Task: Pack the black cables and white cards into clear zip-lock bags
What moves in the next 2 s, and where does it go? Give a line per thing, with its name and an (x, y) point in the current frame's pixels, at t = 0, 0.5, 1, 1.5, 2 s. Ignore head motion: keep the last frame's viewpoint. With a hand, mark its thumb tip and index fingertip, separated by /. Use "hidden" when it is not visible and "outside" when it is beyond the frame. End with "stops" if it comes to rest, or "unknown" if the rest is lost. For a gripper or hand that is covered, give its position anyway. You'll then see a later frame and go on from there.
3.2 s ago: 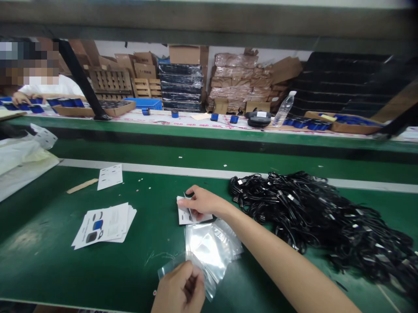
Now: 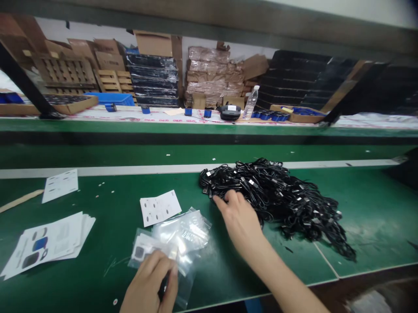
coiled black cable: (222, 195) (185, 260) (179, 263) (180, 267) (178, 269)
left hand: (177, 265)/(177, 280) (177, 257)/(178, 269) (171, 271)/(177, 275) (167, 275)/(174, 279) (172, 279)/(178, 280)
right hand: (225, 211)/(213, 207) (197, 248)/(195, 256) (186, 259)/(188, 269) (193, 267)/(188, 277) (186, 269)/(180, 269)

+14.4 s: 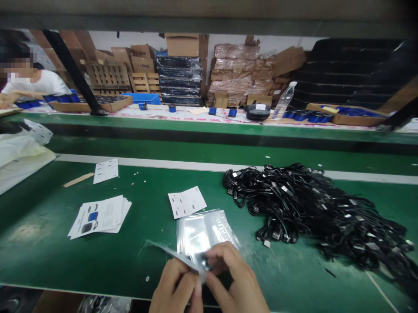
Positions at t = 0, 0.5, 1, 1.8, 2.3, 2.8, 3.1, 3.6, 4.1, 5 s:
clear zip-lock bag: (176, 256) (180, 261) (182, 259) (184, 255) (187, 253) (194, 274) (200, 286) (202, 290) (206, 301) (208, 305)
white printed card: (184, 260) hidden hidden (177, 246) (178, 241) (178, 254) (198, 295) (204, 301) (210, 311) outside
coiled black cable: (264, 235) (264, 235) (253, 229) (206, 259) (204, 264) (197, 271) (192, 283) (197, 293) (206, 306) (209, 308)
right hand: (209, 275)/(198, 265) (209, 278)/(197, 283) (252, 234)/(256, 235) (223, 268)/(213, 265) (218, 283)/(199, 274) (210, 272)/(205, 283) (211, 277)/(202, 286) (215, 272)/(216, 282) (209, 282)/(217, 299) (214, 283)/(215, 297)

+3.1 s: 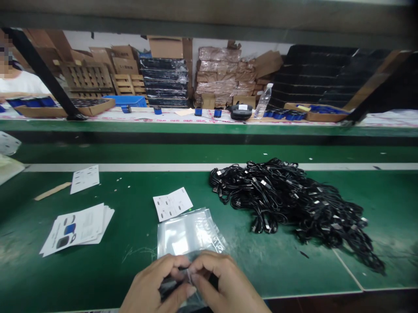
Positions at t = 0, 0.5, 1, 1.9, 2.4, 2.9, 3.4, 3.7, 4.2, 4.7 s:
clear zip-lock bag: (185, 285) (187, 289) (191, 298) (193, 302) (203, 294) (197, 298) (200, 300) (195, 304) stops
white printed card: (183, 294) (189, 299) (194, 308) (196, 312) (209, 304) (203, 308) (206, 309) (201, 312) outside outside
coiled black cable: (176, 283) (180, 292) (188, 303) (192, 305) (201, 300) (194, 303) (196, 306) (191, 309) stops
left hand: (184, 275)/(187, 264) (185, 264)/(186, 278) (193, 275)/(183, 303) (188, 276)/(186, 298) (183, 276)/(181, 295) (182, 277)/(183, 293) (186, 283)/(186, 298) (183, 285)/(183, 303) (184, 288)/(184, 303) (187, 283)/(185, 301)
right hand: (196, 275)/(187, 284) (199, 269)/(201, 279) (194, 280)/(201, 295) (199, 280)/(200, 294) (209, 263)/(214, 279) (205, 275)/(207, 290) (202, 278)/(200, 288) (201, 282)/(199, 293) (201, 290)/(198, 300) (200, 286)/(202, 297)

